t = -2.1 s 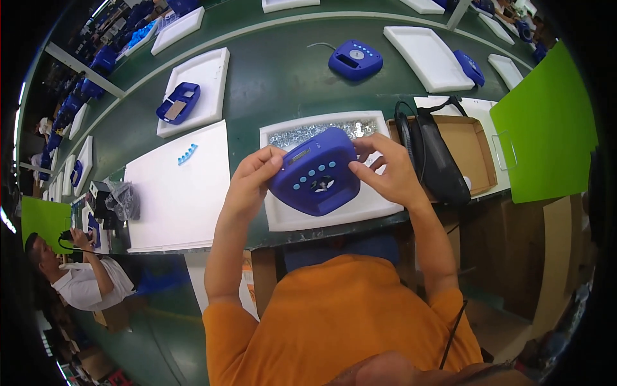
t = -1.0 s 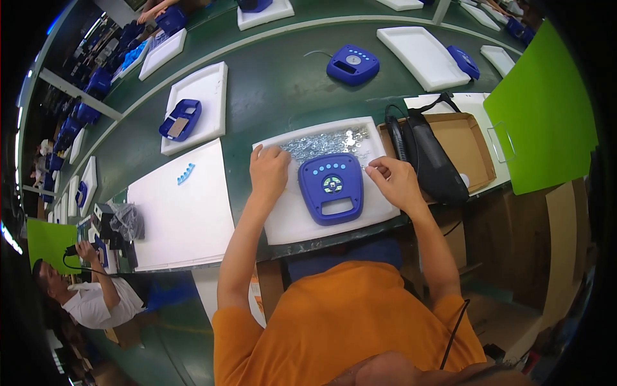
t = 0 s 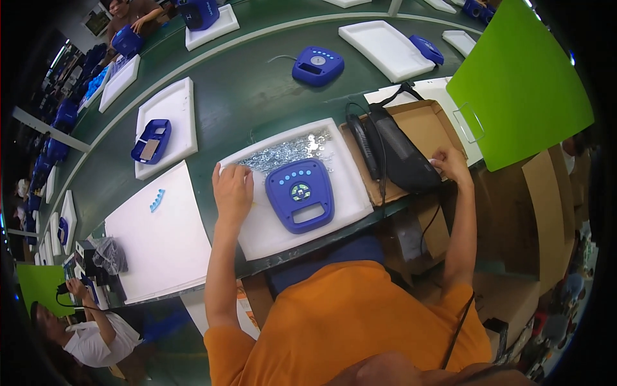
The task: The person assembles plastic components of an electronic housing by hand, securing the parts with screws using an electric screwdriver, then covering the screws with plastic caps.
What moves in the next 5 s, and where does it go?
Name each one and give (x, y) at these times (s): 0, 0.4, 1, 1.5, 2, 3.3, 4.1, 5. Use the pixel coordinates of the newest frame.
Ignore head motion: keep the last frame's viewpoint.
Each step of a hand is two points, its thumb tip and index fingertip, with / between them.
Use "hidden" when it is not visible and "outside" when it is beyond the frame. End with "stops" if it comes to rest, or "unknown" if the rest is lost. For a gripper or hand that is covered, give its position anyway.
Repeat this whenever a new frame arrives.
white plastic disc: hidden (431, 160) (435, 135) (300, 193) stops
left hand: (249, 175)/(247, 173) (242, 186)/(240, 185) (238, 196)/(236, 196) (267, 201)/(266, 198) unknown
right hand: (433, 162)/(435, 158) (429, 166)/(430, 157) (440, 135)/(442, 138) (307, 186)/(313, 186) (335, 150)/(336, 147) (323, 158)/(325, 155) (314, 198)/(309, 193) (319, 202)/(315, 192)

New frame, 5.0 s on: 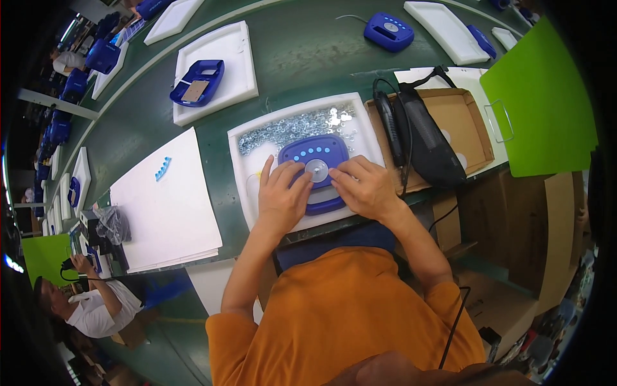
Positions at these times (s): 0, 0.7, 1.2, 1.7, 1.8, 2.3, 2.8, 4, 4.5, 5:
black electric screwdriver: (389, 126) (389, 126) (389, 126) (389, 126) (389, 126) (389, 126) (389, 126) (340, 153) (310, 151) (303, 147)
right hand: (336, 183)/(333, 172) (323, 205)/(323, 184) (325, 203)/(323, 184) (325, 203)/(323, 185) (325, 203)/(323, 185) (324, 203)/(323, 185) (333, 191)/(333, 172) (326, 142)/(342, 130) (297, 150)/(310, 136) (288, 152)/(300, 141)

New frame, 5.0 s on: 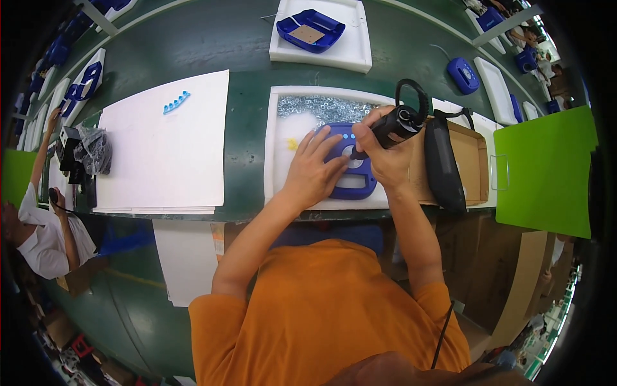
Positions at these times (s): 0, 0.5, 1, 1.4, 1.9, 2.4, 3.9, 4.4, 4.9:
blue plastic housing with light blue buttons: (347, 160) (347, 160) (347, 160) (352, 160) (409, 87) (445, 69) stops
blue plastic housing with light blue buttons: (310, 31) (310, 31) (310, 31) (310, 31) (310, 31) (337, 32) (352, 153) (348, 161) (348, 160)
black electric screwdriver: (390, 129) (393, 127) (438, 125) (413, 132) (424, 138) stops
white plastic disc: (351, 156) (351, 156) (351, 156) (353, 156) (396, 81) hidden (464, 73) stops
right hand: (352, 129)/(364, 123) (354, 127)/(363, 125) (432, 112)/(432, 111) (408, 131)/(420, 130) (386, 164)/(390, 161) (380, 165)/(383, 162) (381, 146)/(380, 144) (371, 154)/(378, 157) (409, 161)/(410, 161)

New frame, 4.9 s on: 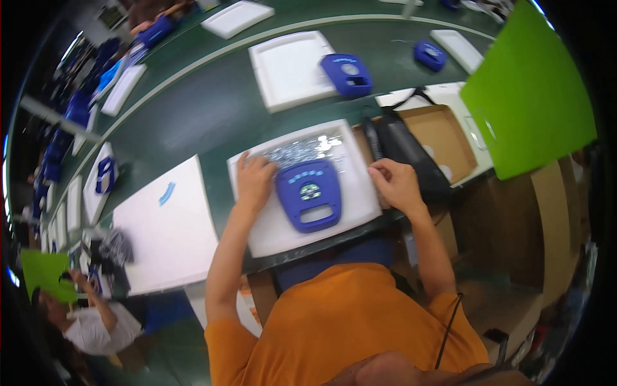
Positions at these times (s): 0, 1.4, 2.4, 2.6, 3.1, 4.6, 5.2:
white plastic disc: hidden (324, 181) (310, 192) stops
left hand: (269, 170)/(275, 167) (269, 193)/(269, 192) (268, 199)/(268, 199) (268, 199)/(269, 198) (268, 200)/(268, 198) (306, 204)/(308, 197) (311, 214)/(307, 197)
right hand: (371, 170)/(374, 169) (336, 186)/(335, 180) (336, 151)/(337, 148) (336, 150)/(338, 146) (338, 149)/(340, 146) (330, 197)/(330, 190) (324, 215)/(322, 201)

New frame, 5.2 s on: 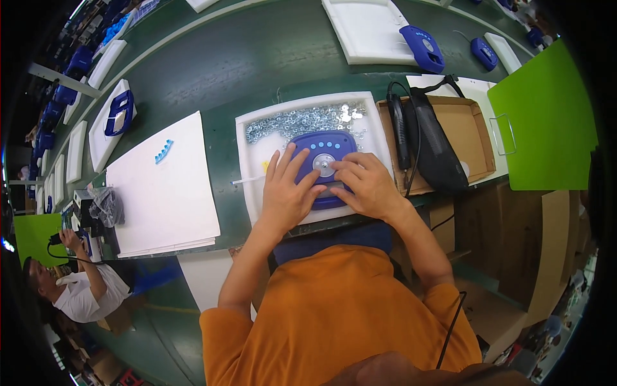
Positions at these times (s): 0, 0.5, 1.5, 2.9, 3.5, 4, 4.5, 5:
black electric screwdriver: (400, 129) (400, 129) (400, 129) (357, 141) (344, 138) (340, 130) (418, 107) (395, 112)
left hand: (321, 188)/(319, 169) (321, 184)/(318, 161) (320, 187)/(318, 171) (326, 180)/(325, 169) (326, 179)/(324, 169) (324, 179)/(323, 168) (320, 180)/(320, 170) (319, 209)/(317, 199)
right hand: (335, 192)/(337, 176) (328, 203)/(337, 187) (332, 197)/(339, 186) (326, 140)/(341, 122) (310, 154)/(322, 137) (308, 150)/(317, 129) (414, 92)/(414, 92) (391, 120)/(400, 113)

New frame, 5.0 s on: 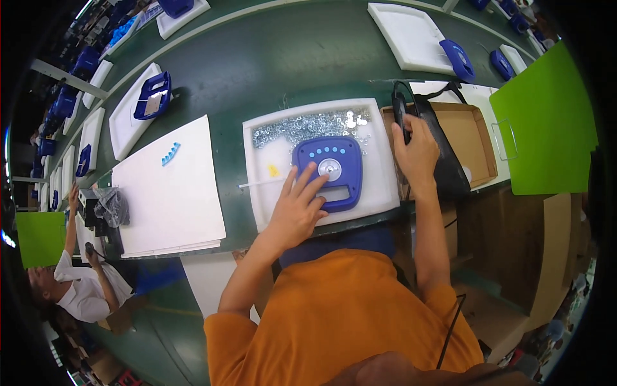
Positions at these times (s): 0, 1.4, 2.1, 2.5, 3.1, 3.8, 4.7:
blue plastic housing with light blue buttons: (328, 174) (293, 45) stops
white plastic disc: (330, 170) (292, 42) stops
left hand: (325, 214)/(323, 203) (368, 241)/(377, 235) (411, 216)/(413, 207) (416, 222)/(414, 214) (415, 220)/(415, 213) (412, 224)/(412, 214) (422, 219)/(416, 215)
right hand: (397, 127)/(405, 120) (388, 261)/(389, 264) (414, 239)/(412, 240) (387, 232)/(395, 227) (385, 214)/(400, 211) (377, 222)/(388, 216) (392, 230)/(395, 224)

